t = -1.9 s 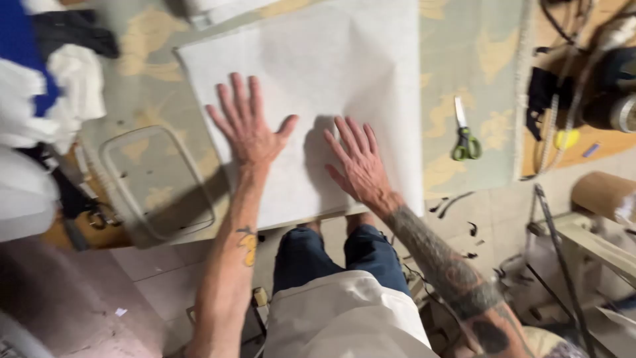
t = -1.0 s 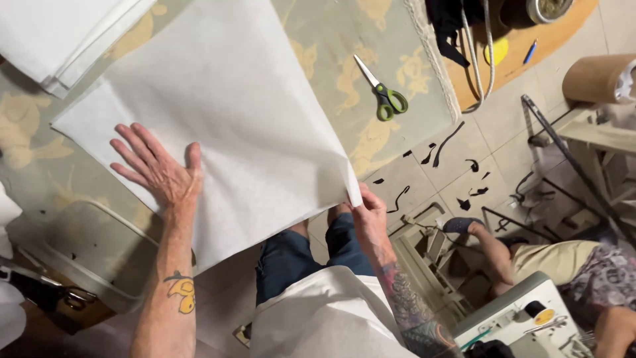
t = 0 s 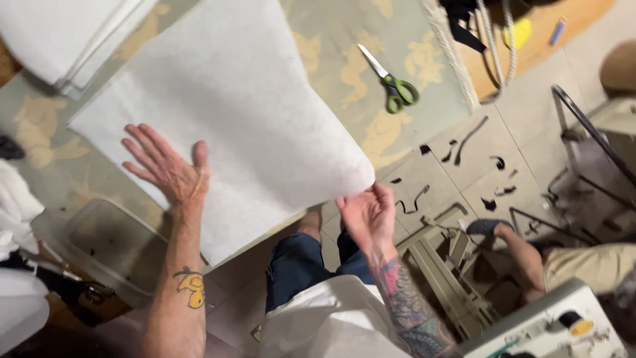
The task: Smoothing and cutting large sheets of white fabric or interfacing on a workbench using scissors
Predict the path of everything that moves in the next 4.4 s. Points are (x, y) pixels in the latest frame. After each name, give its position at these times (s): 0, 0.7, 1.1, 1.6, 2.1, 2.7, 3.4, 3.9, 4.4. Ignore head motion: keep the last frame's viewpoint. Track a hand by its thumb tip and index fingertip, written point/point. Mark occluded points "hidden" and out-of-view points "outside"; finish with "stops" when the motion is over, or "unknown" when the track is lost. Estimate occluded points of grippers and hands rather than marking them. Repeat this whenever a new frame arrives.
green-handled scissors: (392, 83) (392, 83) (392, 83) (392, 83) (392, 83) (392, 83) (332, 50) (302, 10) outside
white interfacing sheet: (229, 129) (237, 128) (220, 134) (222, 132) (225, 136) (216, 136) (217, 118) (208, 120) (213, 119)
left hand: (205, 138)/(143, 125) (206, 144)/(140, 126) (209, 148)/(143, 132) (215, 208)/(169, 203) (201, 248)/(183, 240) (305, 58)/(276, 12) (319, 74)/(271, 8) (318, 75)/(259, 10) (310, 69)/(263, 8)
right hand: (376, 181)/(365, 170) (361, 168)/(347, 158) (283, 167)/(272, 120) (291, 166)/(282, 108) (290, 162)/(281, 106) (301, 152)/(296, 96) (339, 68)/(318, 33) (306, 42)/(275, 31) (309, 20)/(280, 11)

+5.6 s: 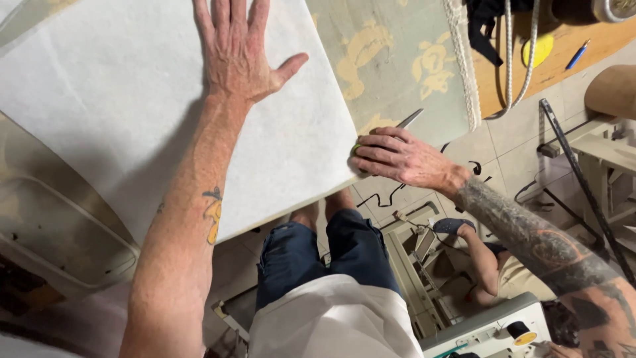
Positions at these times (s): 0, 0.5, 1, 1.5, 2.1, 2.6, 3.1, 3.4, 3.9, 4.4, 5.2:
green-handled scissors: (390, 134) (353, 130) outside outside (346, 91) (380, 151) (325, 71) outside (348, 121) (385, 225) (373, 219)
white interfacing sheet: (179, 104) (173, 104) (180, 105) (171, 102) (178, 101) (188, 102) (171, 107) (172, 99) (172, 104) (209, 121) (209, 121)
left hand: (306, 54)/outside (302, 58)/outside (303, 65)/outside (304, 67)/outside (312, 64)/outside (313, 64)/outside (289, 46)/outside (282, 52)/outside (281, 51)/outside (398, 196)/(404, 198) (404, 224)/(395, 210)
right hand: (371, 162)/(351, 156) (346, 152)/(329, 146) outside outside (346, 116)/(330, 103) (381, 174)/(364, 164) (328, 91)/(316, 74) outside (358, 146)/(339, 127) (380, 262)/(372, 253) (375, 248)/(362, 231)

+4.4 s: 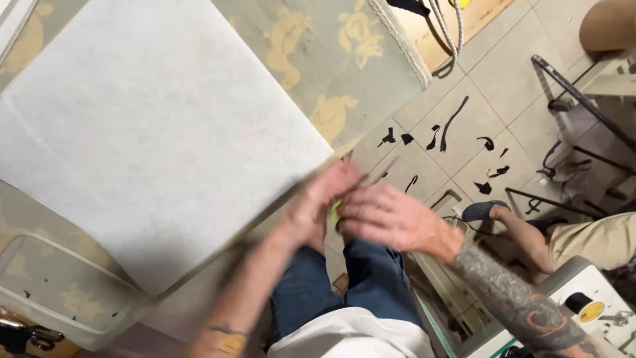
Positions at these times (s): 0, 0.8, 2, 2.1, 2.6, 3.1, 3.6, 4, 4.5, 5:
green-handled scissors: (353, 197) (360, 201) (352, 197) (351, 195) (344, 190) (338, 175) (342, 193) (340, 196) (342, 197) (339, 201)
white interfacing sheet: (159, 134) (159, 134) (185, 154) (185, 153) (186, 153) (191, 154) (197, 158) (201, 162) stops
left hand: (345, 158)/(361, 163) (375, 192)/(365, 181) (314, 160)/(315, 155) (313, 160)/(316, 155) (309, 159)/(314, 154) (324, 154)/(322, 152) (327, 172)/(329, 173) (326, 171)/(331, 174) (326, 175)/(329, 178) (327, 183)/(329, 183)
right hand: (349, 232)/(338, 224) (369, 233)/(354, 220) (378, 211)/(355, 176) (376, 208)/(355, 173) (367, 202)/(345, 177) (361, 188)/(343, 178) (360, 210)/(340, 193) (360, 211)/(337, 214) (362, 209)/(340, 198) (360, 213)/(339, 223)

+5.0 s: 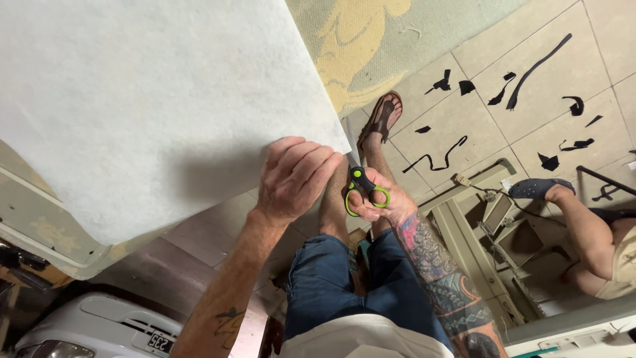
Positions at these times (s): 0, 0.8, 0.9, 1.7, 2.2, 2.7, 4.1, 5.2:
green-handled scissors: (358, 174) (346, 171) (344, 169) (341, 154) (345, 147) (343, 141) (365, 3) outside
white interfacing sheet: (164, 104) (157, 116) (155, 121) (170, 129) (178, 154) (188, 165) hidden hidden
left hand: (335, 158)/(340, 156) (326, 200)/(331, 198) (324, 205)/(329, 204) (334, 255)/(333, 252) (339, 300)/(346, 293) (347, 311)/(352, 306) unknown
right hand: (383, 196)/(353, 201) (365, 194)/(340, 201) (362, 194)/(339, 200) (356, 182)/(336, 189) (358, 173)/(339, 180) (357, 170)/(331, 168) (354, 54)/(376, 35) unknown

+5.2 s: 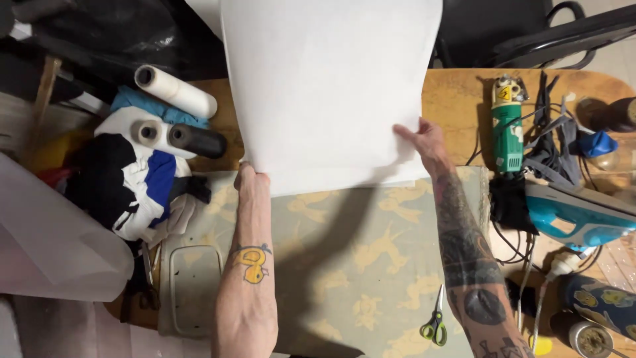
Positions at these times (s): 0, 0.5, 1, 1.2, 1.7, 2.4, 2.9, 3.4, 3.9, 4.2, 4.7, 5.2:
white interfacing sheet: (328, 89) (344, 113) (328, 122) stops
white interfacing sheet: (55, 239) (55, 239) (31, 242) (29, 230) outside (269, 302) (412, 287) (423, 300) (339, 257) (335, 269) (321, 262) (327, 262)
left hand: (249, 155)/(252, 161) (260, 187)/(262, 189) (88, 291)/(98, 288) (85, 263)/(86, 259) outside outside/(313, 323) (312, 319)/(294, 286) (257, 297)/(248, 279) (244, 301)/(241, 291) (248, 297)/(248, 293) (247, 301)/(244, 283) (242, 299)/(238, 282)
right hand: (395, 130)/(404, 120) (409, 141)/(426, 129) (378, 220)/(374, 215) (276, 279)/(278, 271) outside outside outside outside (252, 299)/(253, 292) (243, 324)/(245, 312) outside/(376, 341) outside/(386, 330)

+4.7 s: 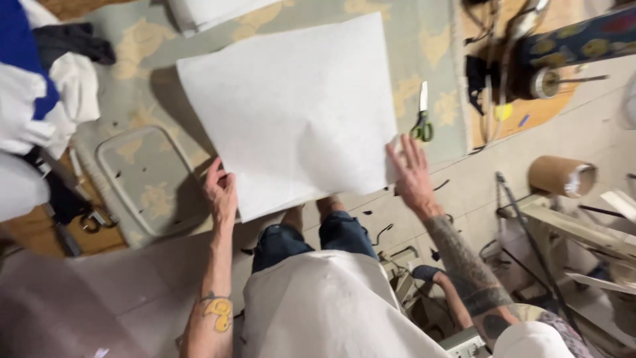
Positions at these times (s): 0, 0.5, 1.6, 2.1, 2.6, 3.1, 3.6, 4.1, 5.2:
white interfacing sheet: (296, 114) (300, 112) (283, 109) (284, 109) (291, 104) (301, 93) (294, 101) (299, 99) (299, 104)
left hand: (231, 176)/(219, 160) (225, 175)/(212, 158) (212, 178)/(203, 159) (229, 201)/(213, 192) (235, 203)/(220, 195) (246, 134)/(228, 108) (265, 88)/(221, 62) (270, 85)/(228, 57) (280, 164)/(244, 138)
right hand: (399, 175)/(388, 146) (399, 166)/(389, 141) (222, 58)/(219, 42) (222, 59)/(215, 35) (226, 56)/(226, 49) (233, 78)/(224, 50) (301, 82)/(301, 44) (342, 97)/(341, 69) (339, 114)/(343, 72)

